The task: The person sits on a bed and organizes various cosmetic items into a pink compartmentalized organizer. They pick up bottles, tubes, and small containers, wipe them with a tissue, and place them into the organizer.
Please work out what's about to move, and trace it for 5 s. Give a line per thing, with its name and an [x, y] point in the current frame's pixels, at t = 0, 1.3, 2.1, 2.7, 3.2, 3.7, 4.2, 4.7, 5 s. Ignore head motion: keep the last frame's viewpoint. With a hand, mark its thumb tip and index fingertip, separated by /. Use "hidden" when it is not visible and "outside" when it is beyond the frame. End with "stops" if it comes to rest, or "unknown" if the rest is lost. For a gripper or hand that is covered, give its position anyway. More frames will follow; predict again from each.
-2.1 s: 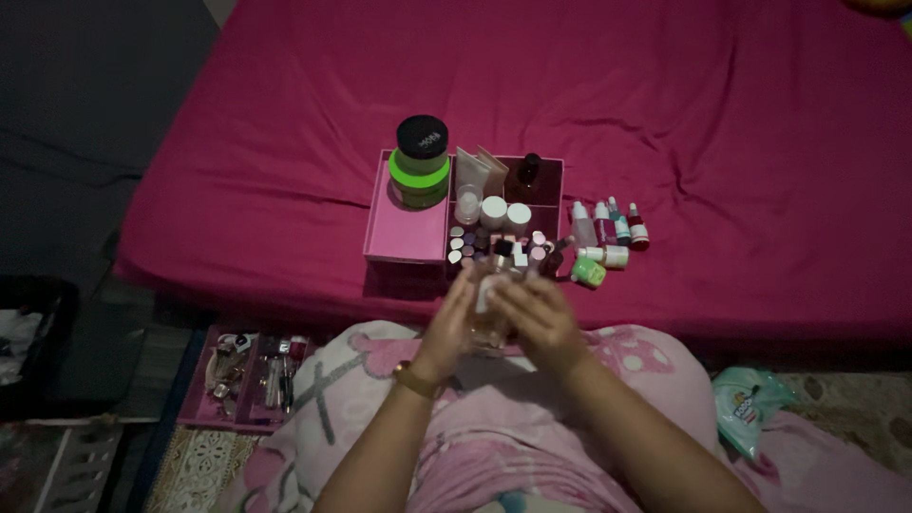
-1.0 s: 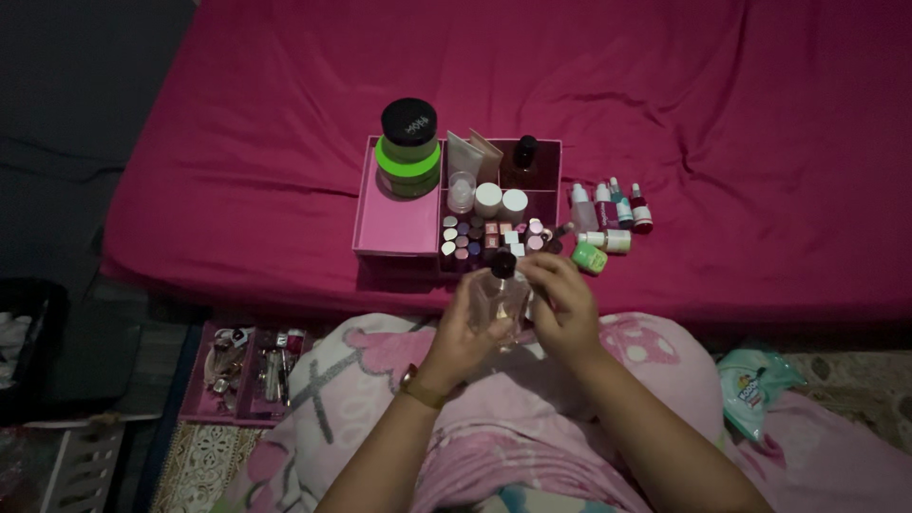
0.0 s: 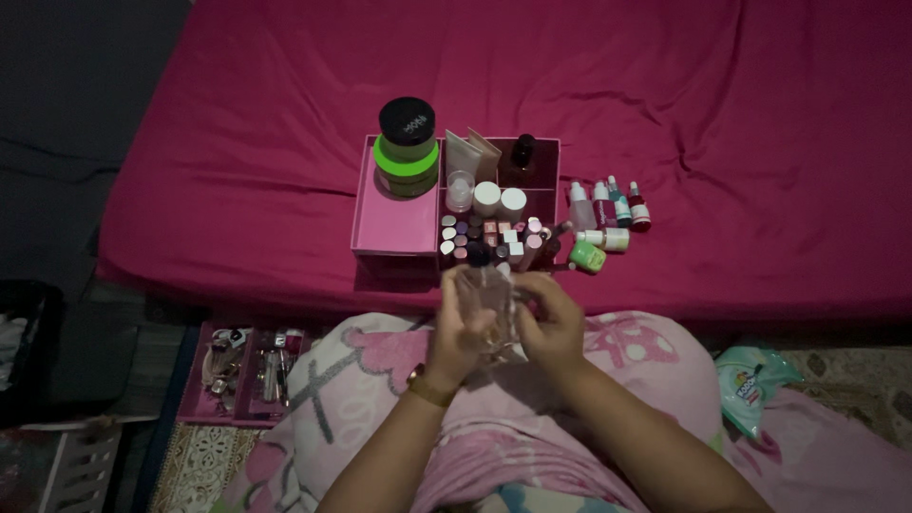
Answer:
clear glass perfume bottle with black cap: [486, 302] [459, 310] [477, 309] [420, 281] [413, 286] [465, 294] [516, 186] [604, 138] [612, 129]
white tissue: [513, 316] [473, 295] [509, 305] [465, 300] [460, 288] [495, 302] [568, 236] [596, 204] [595, 199]
amber perfume bottle with black cap: [519, 160] [519, 160] [519, 160] [519, 160] [519, 160] [519, 160] [525, 164] [531, 167] [534, 170]
left hand: [493, 306]/[477, 268] [431, 278]/[461, 265] [501, 330]/[484, 265] [403, 262]/[418, 257] [399, 278]/[421, 260] [462, 298]/[460, 250] [536, 205]/[496, 144] [593, 163]/[605, 114] [541, 158]/[525, 132]
right hand: [519, 306]/[510, 282] [472, 369]/[483, 281] [486, 325]/[501, 275] [446, 397]/[458, 317] [480, 388]/[479, 301] [489, 341]/[490, 268] [560, 230]/[563, 208] [577, 164]/[597, 141] [597, 137]/[628, 126]

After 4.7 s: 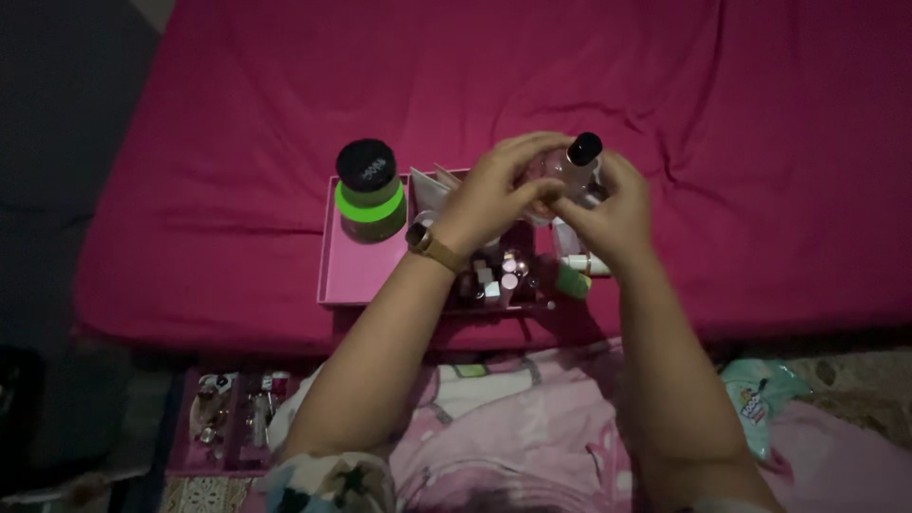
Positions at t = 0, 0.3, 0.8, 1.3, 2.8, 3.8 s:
clear glass perfume bottle with black cap: [564, 174] [576, 160] [533, 164] [528, 170] [520, 198] [520, 198]
white tissue: [567, 235] [567, 226] hidden hidden [637, 215] hidden
left hand: [559, 195]/[567, 142] [510, 185]/[492, 158] [470, 199]/[485, 187] [488, 181]/[501, 179] [463, 267]/[466, 245] [465, 327]/[467, 311]
right hand: [544, 194]/[564, 168] [565, 163]/[596, 148] [523, 168]/[558, 166] [510, 183]/[549, 131] [623, 224]/[650, 205] [576, 285]/[587, 266]

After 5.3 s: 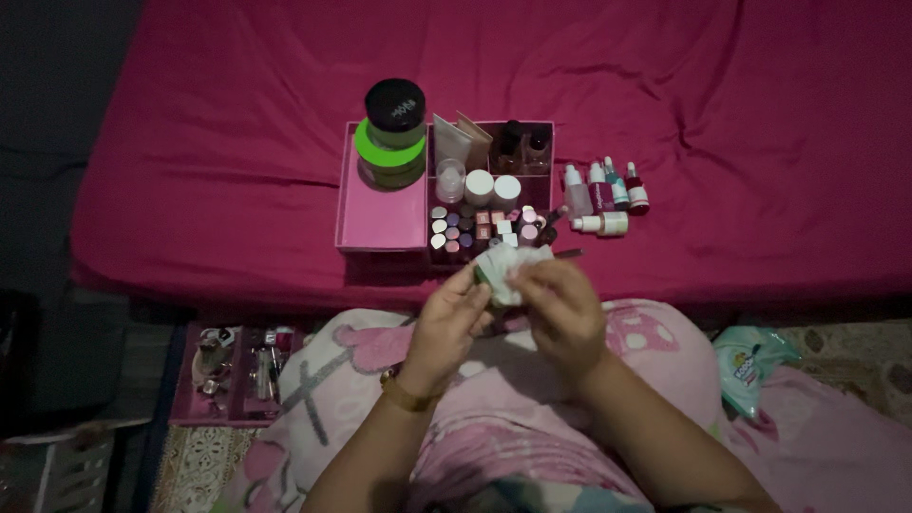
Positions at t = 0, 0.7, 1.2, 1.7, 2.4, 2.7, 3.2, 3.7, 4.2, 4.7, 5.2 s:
white tissue: [510, 265] [522, 272] [510, 270] [522, 283] [672, 276] [670, 277] [609, 291] [561, 259] [575, 269] [593, 268] [570, 267]
small green container: [489, 282] [504, 291] [515, 298] [504, 281] [676, 222] [653, 223] [660, 227] stops
slim cosmetic stick with pale pink tip: [564, 255] [564, 255] [564, 255] [564, 255] [564, 255] [564, 255] [574, 262] [544, 232] stops
left hand: [487, 286]/[502, 258] [503, 305]/[513, 275] [519, 321]/[496, 260] [505, 311]/[490, 258] [582, 285]/[565, 226] [567, 276]/[552, 223] [528, 252]/[528, 224] [533, 254]/[533, 223] [530, 255]/[525, 221] [494, 233]/[489, 204] [462, 235]/[461, 214]
right hand: [529, 298]/[513, 271] [527, 307]/[512, 285] [545, 298]/[524, 266] [532, 296]/[536, 287] [655, 227]/[666, 237] [646, 230]/[661, 250] [581, 272]/[584, 251] [546, 244]/[548, 217] [552, 253]/[556, 214] [583, 232]/[582, 209] [549, 242]/[551, 214]

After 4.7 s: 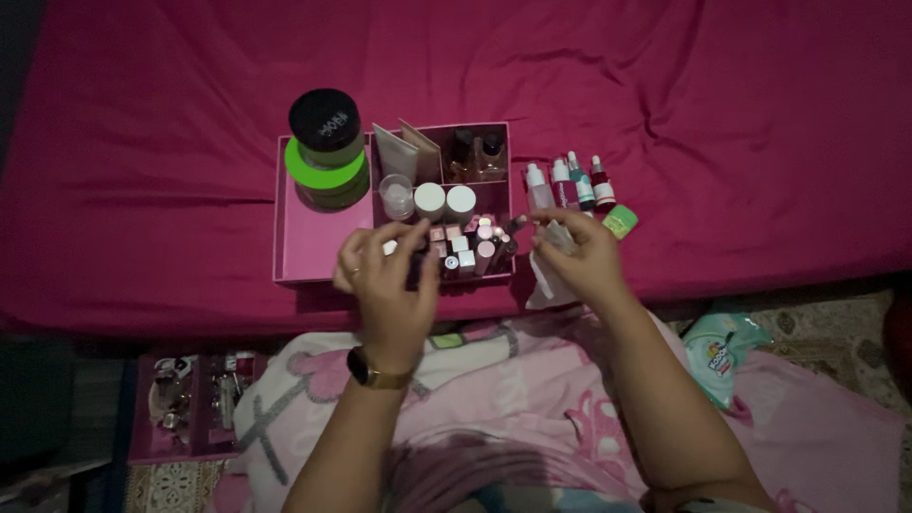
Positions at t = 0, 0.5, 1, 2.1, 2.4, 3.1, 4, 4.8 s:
white tissue: [550, 274] [513, 276] [492, 269] [409, 300] [417, 301] [533, 272] [545, 274] [545, 274]
slim cosmetic stick with pale pink tip: [506, 245] [501, 243] [496, 240] [439, 263] [446, 273] [454, 275] stops
thin dark makeup pencil: hidden hidden hidden hidden hidden hidden [521, 271] [550, 243]
left hand: [436, 255]/[428, 226] [404, 259]/[400, 236] [407, 263]/[403, 241] [435, 268]/[433, 247] [421, 274]/[418, 257] [463, 344]/[469, 340] [476, 300]/[477, 294] [467, 331]/[467, 320]
right hand: [535, 240]/[533, 215] [500, 255]/[499, 226] [509, 249]/[501, 228] [469, 272]/[445, 259] [475, 274]/[450, 259] [560, 237]/[558, 205] [512, 282]/[519, 268] [550, 250]/[548, 236]

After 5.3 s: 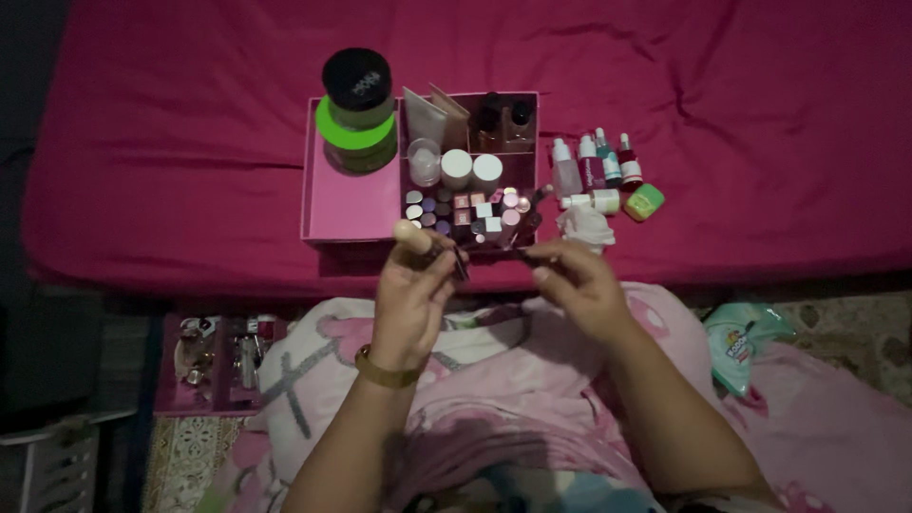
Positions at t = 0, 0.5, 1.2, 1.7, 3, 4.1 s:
thin dark makeup pencil: [510, 254] [484, 263] [484, 302] [447, 337] hidden hidden
makeup tube with beige cap: [419, 241] [412, 264] [452, 294] [430, 260] [473, 236] [538, 261]
left hand: [448, 258]/[435, 240] [451, 268]/[439, 243] [447, 308]/[466, 274] [453, 282]/[455, 268] [459, 235]/[457, 216] [526, 284]/[525, 255]
right hand: [540, 272]/[531, 254] [512, 287]/[505, 257] [508, 318]/[489, 292] [460, 347]/[455, 330] [485, 247]/[494, 234] [537, 273]/[538, 230]

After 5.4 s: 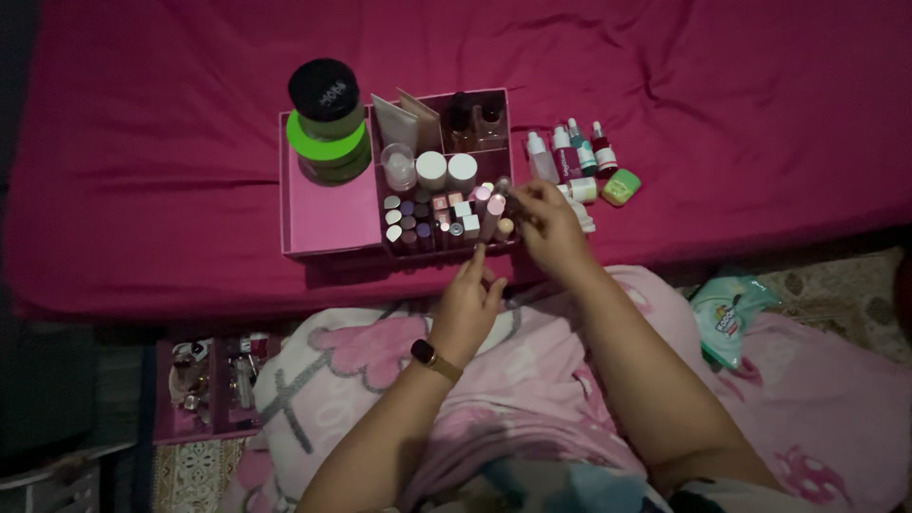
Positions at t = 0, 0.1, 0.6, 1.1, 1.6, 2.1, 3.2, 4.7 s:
white tissue: [581, 215] [581, 215] [581, 215] [581, 215] [581, 215] [581, 215] [581, 240] [437, 305]
frosted bottle with white cap: [540, 160] [540, 160] [540, 160] [540, 160] [542, 162] [548, 146] [448, 231] [447, 246]
left hand: [503, 283]/[480, 241] [504, 282]/[481, 241] [503, 283]/[480, 241] [501, 283]/[481, 243] [505, 281]/[507, 260] [504, 276]/[507, 258] [435, 236]/[448, 207] [422, 246]/[442, 211]
right hand: [525, 217]/[512, 187] [524, 218]/[507, 187] [517, 224]/[503, 188] [527, 227]/[516, 190] [545, 172]/[564, 154] [548, 158]/[563, 142] [582, 207]/[575, 201] [471, 320]/[447, 297]

